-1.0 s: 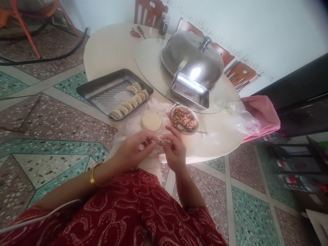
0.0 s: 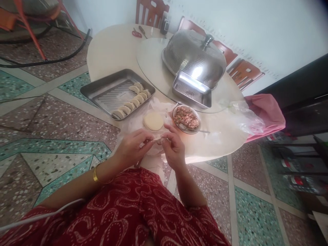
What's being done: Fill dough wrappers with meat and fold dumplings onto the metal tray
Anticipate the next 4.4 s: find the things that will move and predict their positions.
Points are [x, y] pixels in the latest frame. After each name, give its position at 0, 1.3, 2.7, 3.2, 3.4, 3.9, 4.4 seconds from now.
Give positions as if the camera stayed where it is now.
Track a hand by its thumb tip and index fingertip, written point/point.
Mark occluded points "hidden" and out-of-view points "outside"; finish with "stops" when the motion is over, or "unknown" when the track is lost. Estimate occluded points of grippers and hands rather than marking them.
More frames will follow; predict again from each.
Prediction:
crescent-shaped dumpling: [158, 140] [167, 140] [167, 144] [163, 143] [162, 143] [165, 144] [168, 146]
left hand: [153, 140]/[152, 143] [162, 137]/[167, 131] [169, 148]/[165, 146] [167, 147]/[165, 141] stops
right hand: [163, 139]/[161, 138] [176, 138]/[172, 124] [174, 143]/[174, 144] [171, 143]/[167, 144] [171, 143]/[165, 143] [176, 147]/[174, 145] [177, 145]/[173, 145]

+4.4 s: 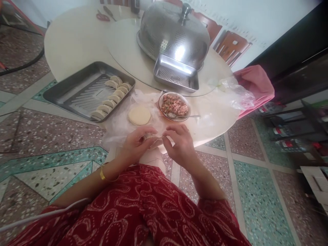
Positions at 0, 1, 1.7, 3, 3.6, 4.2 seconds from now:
left hand: [155, 138]/[154, 134] [158, 136]/[156, 133] [158, 136]/[158, 132] [161, 142]/[161, 138] stops

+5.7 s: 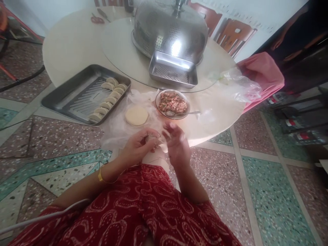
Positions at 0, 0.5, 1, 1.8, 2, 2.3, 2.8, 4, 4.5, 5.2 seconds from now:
crescent-shaped dumpling: [154, 140] [164, 153] [165, 155] [166, 153] [165, 153] [166, 154] [165, 156] [166, 156] [167, 154] [166, 153]
left hand: [159, 140]/[158, 139] [167, 153]/[169, 151] [167, 156]/[171, 155] [170, 159]/[172, 150] [167, 153]/[164, 149] [166, 152]/[162, 152] [168, 156]/[164, 154] [166, 156]/[164, 154] [163, 153]/[162, 152] [160, 150]/[160, 150]
right hand: [175, 133]/[163, 127] [168, 128]/[155, 122] [168, 130]/[156, 125] [173, 128]/[161, 124] [172, 129]/[158, 123] [172, 129]/[159, 123] [170, 130]/[157, 125] [173, 133]/[160, 126] [178, 132]/[165, 126] [180, 133]/[168, 125]

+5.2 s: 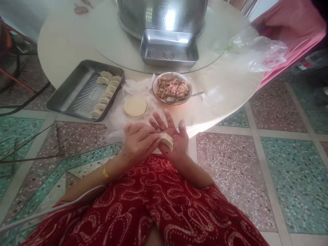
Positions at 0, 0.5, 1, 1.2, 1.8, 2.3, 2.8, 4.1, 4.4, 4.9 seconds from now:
crescent-shaped dumpling: [166, 141] [164, 141] [163, 142] [163, 143] [162, 145] [163, 147] [163, 151] [164, 148] [163, 147] [164, 150]
left hand: [160, 138]/[160, 138] [155, 138]/[154, 138] [157, 139]/[157, 139] [157, 142]/[156, 141] [159, 144]/[160, 139] [162, 148]/[163, 142] [164, 147]/[163, 149] [165, 152]/[167, 144] [160, 147]/[160, 144] [164, 152]/[164, 148]
right hand: [181, 119]/[165, 112] [178, 118]/[165, 112] [175, 119]/[160, 114] [175, 119]/[160, 114] [169, 121]/[153, 116] [168, 120]/[150, 118] [164, 121]/[148, 120] [168, 120]/[150, 118] [167, 120]/[150, 118] [165, 121]/[148, 119]

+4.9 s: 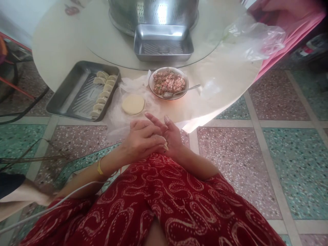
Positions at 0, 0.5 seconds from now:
left hand: [163, 145]/[164, 142] [159, 140]/[159, 133]
right hand: [163, 116]/[146, 115] [168, 113]/[151, 110]

